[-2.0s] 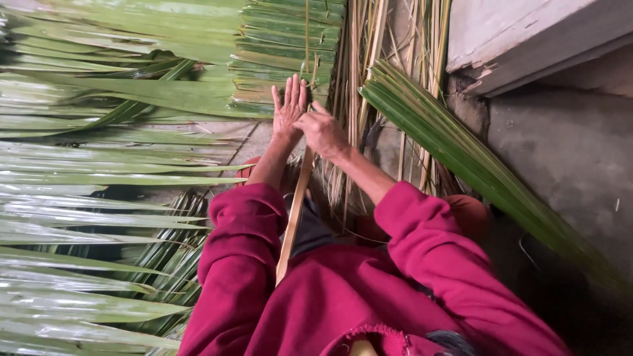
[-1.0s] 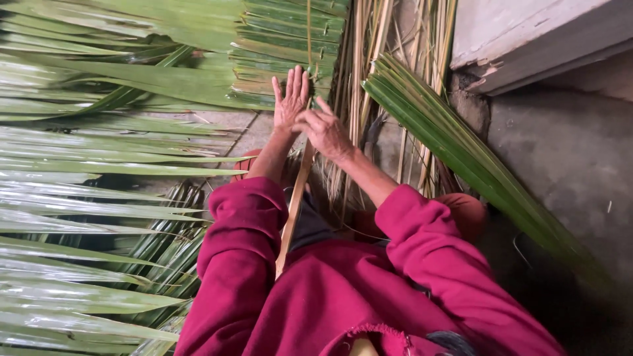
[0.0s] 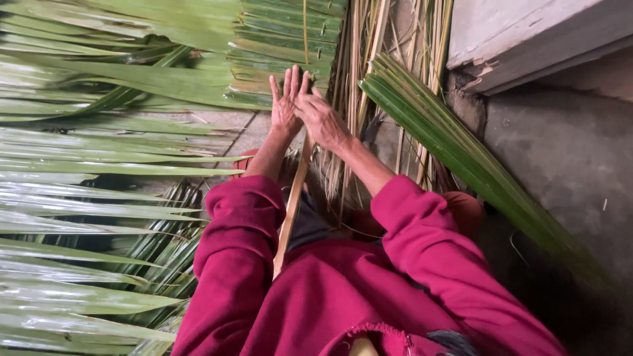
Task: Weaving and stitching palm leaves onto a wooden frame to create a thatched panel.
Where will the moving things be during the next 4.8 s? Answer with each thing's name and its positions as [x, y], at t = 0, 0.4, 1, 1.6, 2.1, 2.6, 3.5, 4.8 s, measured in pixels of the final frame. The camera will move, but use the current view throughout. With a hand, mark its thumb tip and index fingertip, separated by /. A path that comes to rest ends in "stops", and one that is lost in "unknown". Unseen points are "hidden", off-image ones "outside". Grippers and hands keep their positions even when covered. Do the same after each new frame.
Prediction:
palm thatch panel on a wooden slat: [287, 47] [287, 47] [287, 47] [287, 47] [287, 47] [280, 46] [268, 20] [276, 44]
thin palm stitching strip: [306, 49] [258, 51] [224, 86] [210, 90] [195, 105] [199, 138] stops
left hand: [307, 100]/[306, 74] [310, 98]/[308, 71] [300, 96]/[305, 70] [298, 98]/[304, 71] [301, 97]/[304, 73] [298, 90]/[302, 57] [280, 26]/outside [303, 115]/[303, 99]
right hand: [296, 113]/[296, 110] [299, 109]/[295, 104] [291, 134]/[288, 136] [289, 147]/[286, 148] [284, 151]/[284, 150] [300, 145]/[300, 129] [282, 155]/[275, 118] [399, 135]/[409, 114]

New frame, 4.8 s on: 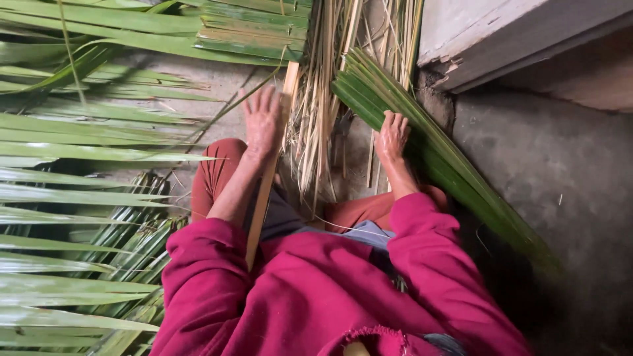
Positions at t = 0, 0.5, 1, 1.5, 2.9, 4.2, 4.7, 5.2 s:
small bunch of green palm leaflets: [420, 148] [413, 146] [390, 140] [387, 138] [395, 133] [337, 95] stops
left hand: [282, 109]/[281, 92] [321, 137]/[319, 124] [338, 115]/[328, 102] [337, 114]/[327, 102] [314, 104]/[314, 104] [244, 77]/[248, 84] [251, 80]/[250, 87] [254, 77]/[249, 81]
right hand: [375, 133]/[385, 113] [370, 137]/[380, 117] [353, 141]/[356, 116] [350, 140]/[355, 112] [337, 119]/[336, 97] [321, 82]/[326, 76] [305, 76]/[320, 90] [297, 81]/[315, 88]

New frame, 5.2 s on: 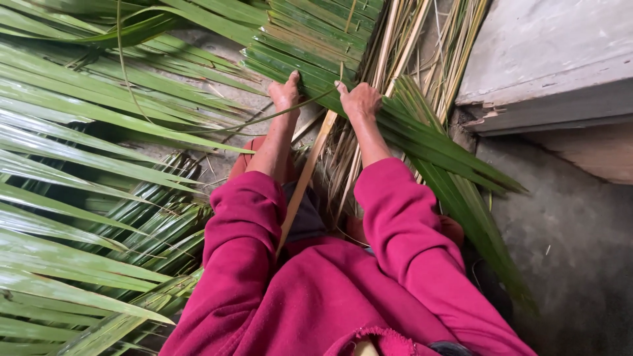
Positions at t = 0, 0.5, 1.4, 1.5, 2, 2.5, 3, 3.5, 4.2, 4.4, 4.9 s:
thin palm stitching strip: [223, 130] [223, 130] [223, 130] [223, 130] [223, 130] [223, 130] [223, 130] [223, 130] [223, 130] [329, 103] [209, 80]
small bunch of green palm leaflets: [371, 113] [376, 113] [379, 117] [378, 116] [369, 106] [328, 88] [259, 33] [233, 66] [206, 98] stops
left hand: [296, 73]/[289, 75] [299, 78]/[291, 83] [329, 82]/[319, 90] [329, 83]/[319, 92] [334, 78]/[318, 92] [314, 65]/[309, 69] [291, 42]/[286, 49] [264, 62]/[254, 75] [261, 90]/[269, 101] [259, 89]/[269, 96] [264, 80]/[263, 95]
right hand: [340, 88]/[354, 98] [340, 88]/[353, 97] [339, 81]/[353, 89] [339, 80]/[350, 89] [339, 74]/[344, 81] [332, 72]/[336, 78] [341, 83]/[343, 87] [332, 83]/[343, 89] [340, 77]/[353, 58] [341, 73]/[348, 69] [354, 89]/[359, 80]

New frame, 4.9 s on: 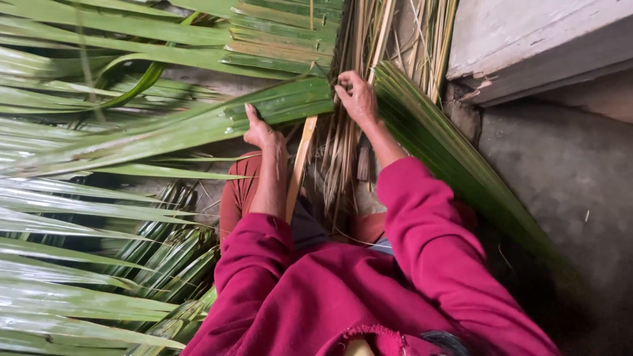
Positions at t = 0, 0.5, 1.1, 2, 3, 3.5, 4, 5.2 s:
thin palm stitching strip: [198, 111] [198, 111] [198, 111] [198, 111] [198, 111] [359, 29] [353, 40] [323, 41]
small bunch of green palm leaflets: [198, 127] [201, 94] [199, 49] [199, 65] [196, 69] stops
left hand: [248, 99]/[252, 113] [245, 77]/[248, 92] [241, 61]/[236, 65] [304, 76]/[294, 89] [300, 80]/[302, 91] [301, 78]/[302, 88] [300, 79]/[301, 86] [303, 75]/[294, 87]
right hand: [337, 87]/[341, 78] [334, 69]/[337, 66] [327, 68]/[326, 71] [315, 71]/[331, 70] [312, 21]/[315, 22] [345, 46]/[341, 42] [328, 58]/[325, 58] [328, 78]/[326, 73]

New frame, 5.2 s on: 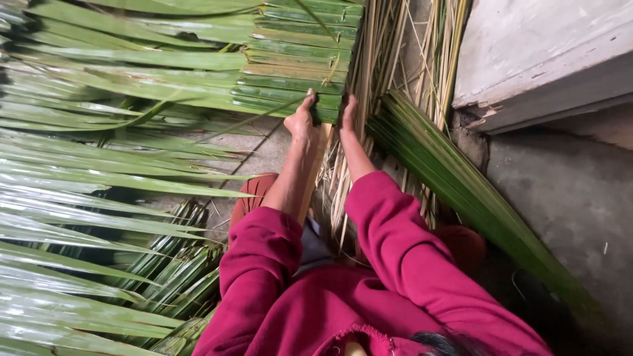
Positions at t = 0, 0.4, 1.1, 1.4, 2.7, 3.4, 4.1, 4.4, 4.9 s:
thin palm stitching strip: [332, 65] [271, 105] [276, 176] [268, 160] [158, 208] [208, 202] [332, 81] [321, 57] [324, 59]
left hand: [313, 95]/[305, 106] [313, 86]/[303, 102] [312, 88]/[304, 104] [310, 92]/[302, 107] [314, 132]/[308, 138] [312, 119]/[310, 93] [303, 120]/[308, 96] [301, 121]/[310, 93] [304, 120]/[312, 92]
right hand: [337, 99]/[335, 94] [345, 128]/[346, 125] [325, 104]/[330, 92] [333, 104]/[336, 91] [319, 111]/[323, 110] [312, 124]/[311, 122] [359, 67]/[355, 54] [341, 58]/[334, 55] [329, 59]/[321, 64]

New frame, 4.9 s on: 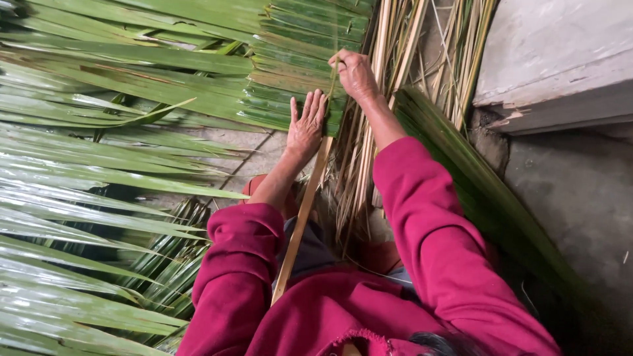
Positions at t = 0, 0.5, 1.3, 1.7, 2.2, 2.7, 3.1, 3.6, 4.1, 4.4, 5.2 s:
thin palm stitching strip: [335, 61] [325, 41] [330, 60] [332, 64] [331, 57] [332, 54] [328, 48] [324, 51] [330, 57] [327, 59] [310, 80]
right hand: [341, 61]/[332, 66] [342, 102]/[336, 97] [324, 116]/[328, 119] [324, 122]/[327, 122] [322, 122]/[325, 121] [324, 121]/[327, 122] [322, 122]/[325, 125] [320, 125]/[318, 129] [317, 126]/[322, 128] [317, 134]/[318, 122] [317, 143]/[320, 141]

